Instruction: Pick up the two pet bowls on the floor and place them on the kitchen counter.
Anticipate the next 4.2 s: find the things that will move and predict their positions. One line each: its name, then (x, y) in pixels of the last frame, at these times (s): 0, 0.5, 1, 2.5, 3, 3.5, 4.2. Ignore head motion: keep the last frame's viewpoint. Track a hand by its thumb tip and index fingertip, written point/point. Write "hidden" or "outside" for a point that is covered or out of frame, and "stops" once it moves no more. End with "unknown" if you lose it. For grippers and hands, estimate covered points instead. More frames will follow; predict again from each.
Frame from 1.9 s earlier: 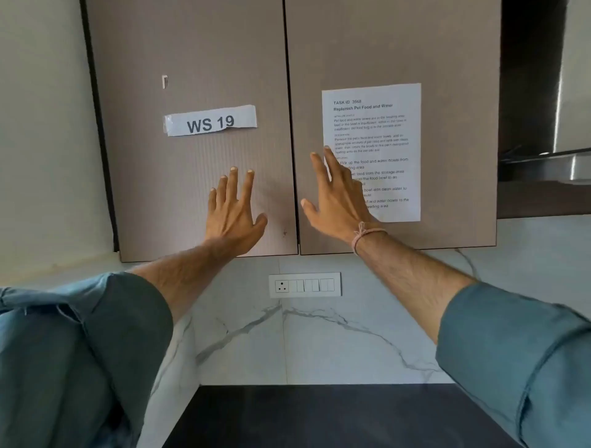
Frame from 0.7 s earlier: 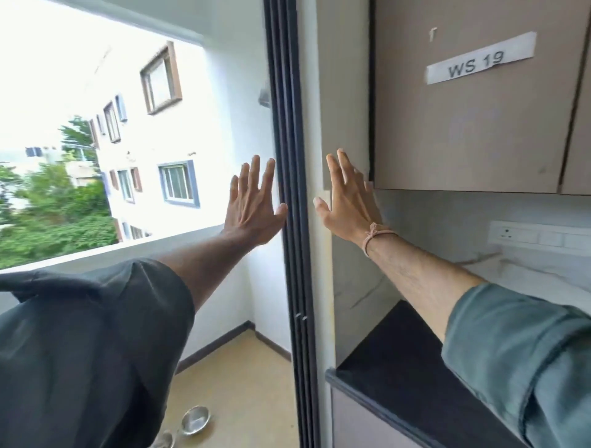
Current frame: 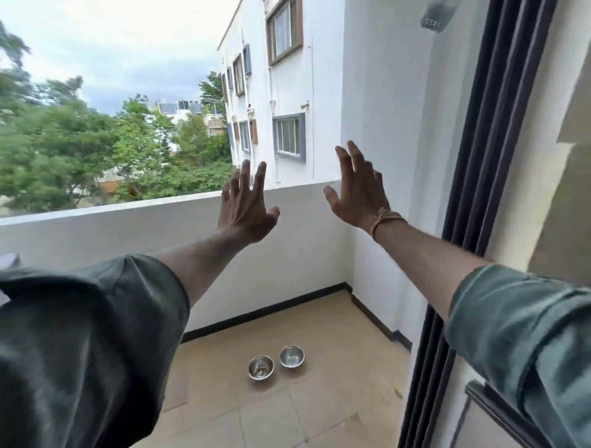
steel bowl with kibble: (260, 369) (260, 369) (260, 369) (260, 369) (260, 391) (260, 373) (256, 276)
empty steel bowl: (292, 357) (292, 357) (292, 357) (292, 357) (290, 358) (286, 343) (282, 273)
left hand: (276, 206)/(259, 161) (256, 225)/(244, 197) (250, 232)/(244, 213) (254, 347)/(249, 343) (255, 399)/(248, 398) (271, 394)/(268, 395) (248, 283)/(248, 281)
right hand: (329, 189)/(341, 151) (292, 211)/(296, 189) (275, 226)/(279, 213) (289, 334)/(289, 328) (298, 354)/(298, 350) (296, 340)/(297, 339) (293, 272)/(292, 271)

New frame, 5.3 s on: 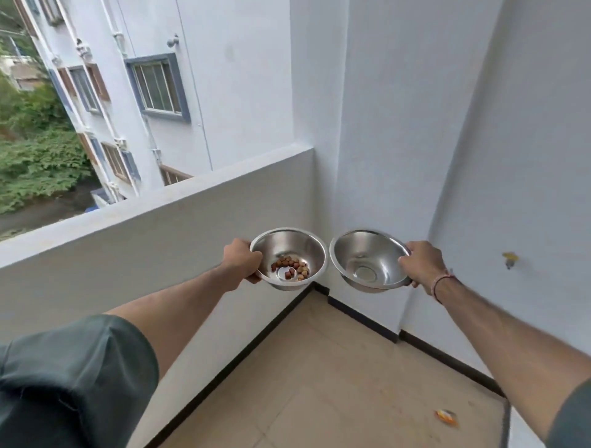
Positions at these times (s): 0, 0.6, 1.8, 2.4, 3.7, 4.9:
steel bowl with kibble: (288, 259) (493, 312) outside outside outside outside
empty steel bowl: (370, 260) outside hidden hidden hidden outside
left hand: (250, 261)/(261, 261) (438, 294)/(445, 300) outside outside outside outside
right hand: (411, 264)/(398, 261) outside unknown

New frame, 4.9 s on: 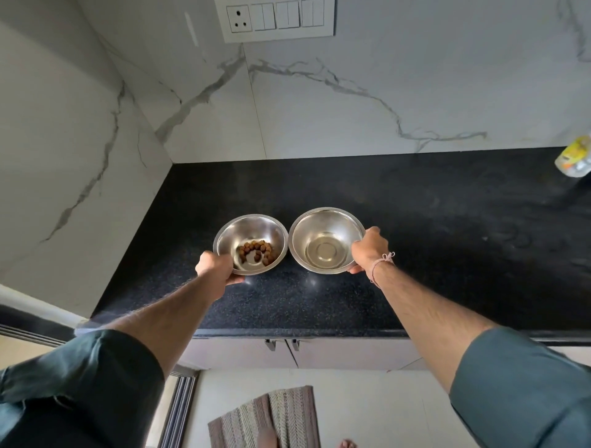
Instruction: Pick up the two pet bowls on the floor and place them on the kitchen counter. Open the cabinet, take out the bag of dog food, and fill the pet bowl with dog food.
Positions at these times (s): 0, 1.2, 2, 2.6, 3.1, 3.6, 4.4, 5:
left hand: (227, 265)/(224, 262) (219, 178)/(200, 175) outside outside outside unknown
right hand: (362, 247)/(364, 239) (358, 175)/(375, 164) outside outside unknown

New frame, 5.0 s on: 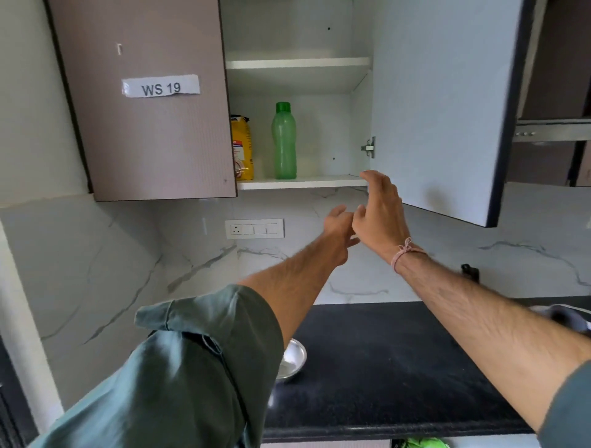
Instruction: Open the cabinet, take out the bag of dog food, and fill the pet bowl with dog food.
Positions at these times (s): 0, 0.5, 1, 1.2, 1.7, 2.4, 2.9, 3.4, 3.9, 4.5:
cabinet door labelled WS 19: (150, 98) (150, 98) (150, 98) (161, 126) (142, 114) (65, 105) (21, 109) (26, 115) (42, 123) (42, 123)
left hand: (358, 218)/(352, 214) (243, 201)/(243, 205) (217, 201)/(224, 197) (215, 202)/(221, 198) (195, 214)/(190, 210) (85, 221)/(85, 203) outside outside (60, 223)/(64, 219) (162, 166)/(164, 169)
right hand: (365, 212)/(363, 178) (257, 189)/(261, 168) (229, 184)/(237, 165) (228, 185)/(236, 169) (192, 182)/(204, 171) (92, 209)/(72, 176) outside outside (46, 213)/(25, 179) (189, 180)/(191, 165)

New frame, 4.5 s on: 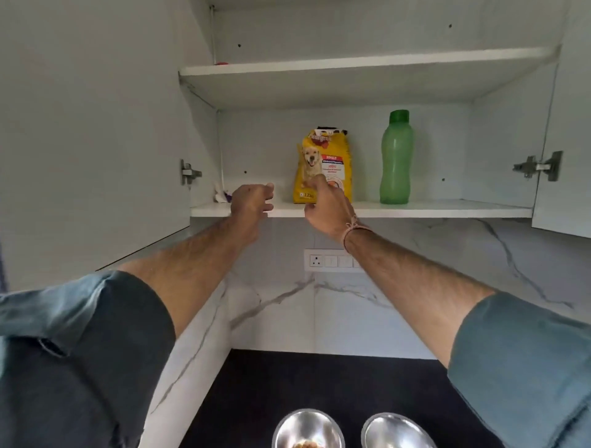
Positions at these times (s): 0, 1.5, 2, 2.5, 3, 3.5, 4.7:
yellow Pedigree dog food bag: (323, 165) (323, 167) (315, 165) (311, 157) (289, 186) (289, 275) (291, 330)
left hand: (271, 187)/(271, 189) (317, 194)/(312, 189) (299, 198)/(302, 189) (295, 197)/(284, 183) (279, 240)/(259, 220) (275, 313)/(257, 294) (266, 346)/(284, 343)
right hand: (311, 206)/(311, 186) (325, 198)/(329, 192) (318, 190)/(324, 186) (315, 194)/(324, 177) (303, 238)/(308, 214) (299, 321)/(304, 292) (312, 379)/(308, 351)

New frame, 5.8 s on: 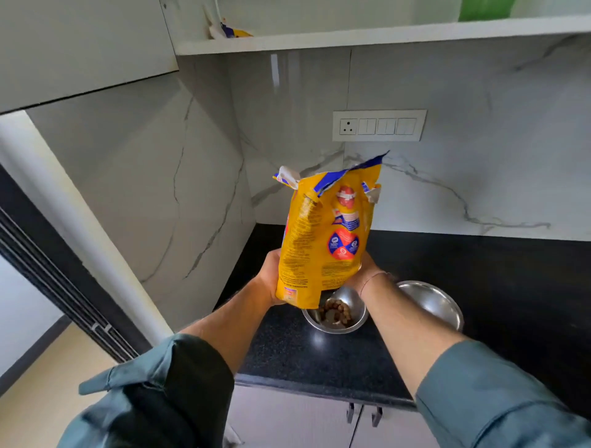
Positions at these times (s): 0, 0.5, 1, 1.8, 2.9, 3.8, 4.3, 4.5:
yellow Pedigree dog food bag: (326, 233) (281, 257) (264, 266) (269, 270) (279, 272) (293, 267) stops
left hand: (300, 252)/(306, 260) (245, 272)/(269, 275) (227, 275)/(248, 283) (227, 273)/(244, 282) (239, 279)/(255, 273) (244, 260)/(253, 263) (248, 260)/(257, 266) (249, 262)/(256, 269)
right hand: (339, 230)/(325, 237) (322, 272)/(309, 267) (291, 331)/(290, 286) (270, 324)/(284, 287) (282, 294)/(295, 275) (291, 294)/(298, 279) (286, 299)/(294, 282) (285, 300)/(292, 284)

